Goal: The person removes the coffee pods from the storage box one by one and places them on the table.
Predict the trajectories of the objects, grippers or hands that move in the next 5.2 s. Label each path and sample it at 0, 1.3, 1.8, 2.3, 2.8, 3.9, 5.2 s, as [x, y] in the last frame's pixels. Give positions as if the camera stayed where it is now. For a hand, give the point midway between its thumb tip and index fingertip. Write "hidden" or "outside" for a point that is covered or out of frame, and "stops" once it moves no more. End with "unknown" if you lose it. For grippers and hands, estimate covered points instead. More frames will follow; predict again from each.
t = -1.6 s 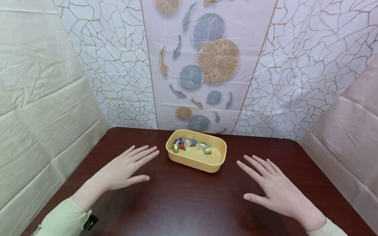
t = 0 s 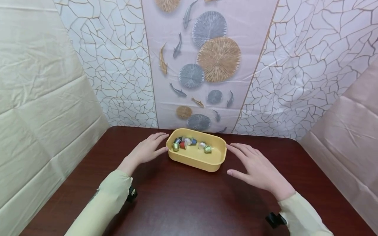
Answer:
yellow plastic storage box: [196, 151] [196, 151] [196, 151] [196, 151] [196, 151] [191, 160] [183, 172]
left hand: [173, 141] [173, 142] [173, 143] [174, 143] [173, 144] [168, 154] [157, 167]
right hand: [230, 158] [226, 157] [225, 158] [225, 159] [226, 160] [222, 159] [210, 163]

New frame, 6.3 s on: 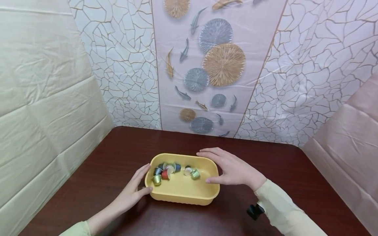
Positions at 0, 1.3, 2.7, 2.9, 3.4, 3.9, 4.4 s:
right hand: [204, 166] [184, 166] [166, 163] [163, 165] [162, 173] [163, 176] [164, 176]

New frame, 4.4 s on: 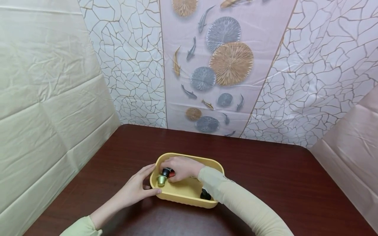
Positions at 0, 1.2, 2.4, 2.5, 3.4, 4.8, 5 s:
black coffee pod: [168, 170] [171, 167] [175, 157] [176, 156] [195, 145] [228, 150] [229, 152]
right hand: [170, 175] [169, 171] [178, 158] [179, 157] [197, 146] [227, 150] [229, 152]

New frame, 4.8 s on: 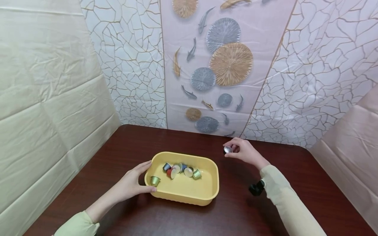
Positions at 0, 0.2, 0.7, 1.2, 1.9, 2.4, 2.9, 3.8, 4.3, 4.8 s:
black coffee pod: [227, 150] [228, 152] [228, 160] [227, 164] stops
right hand: [227, 150] [228, 152] [228, 160] [228, 164] [228, 160] [228, 151] [224, 145] [204, 151] [195, 161] [197, 171]

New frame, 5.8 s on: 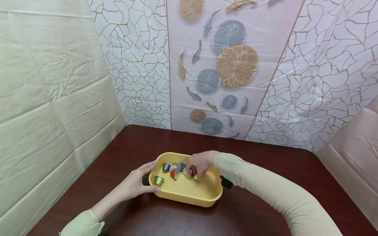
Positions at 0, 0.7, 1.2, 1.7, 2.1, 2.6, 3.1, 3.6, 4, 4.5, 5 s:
light green coffee pod: [196, 177] [192, 174] [190, 166] [193, 158] [196, 156] [200, 154] [209, 150] [220, 146] [229, 146] [238, 150] [242, 156]
right hand: [199, 178] [196, 174] [193, 166] [195, 159] [197, 158] [201, 156] [208, 151] [218, 146] [228, 146] [238, 149] [242, 155]

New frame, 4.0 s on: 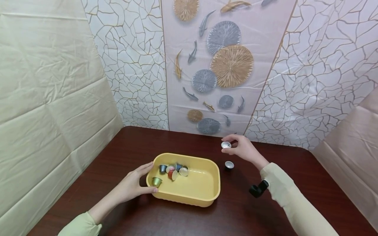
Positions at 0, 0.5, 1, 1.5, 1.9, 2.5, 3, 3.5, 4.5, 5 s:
light green coffee pod: [226, 146] [235, 149] [239, 155] [243, 161] [243, 165] [244, 167] stops
right hand: [225, 145] [235, 148] [239, 154] [243, 160] [243, 164] [244, 167] [244, 167] [244, 166] [245, 155] [233, 150]

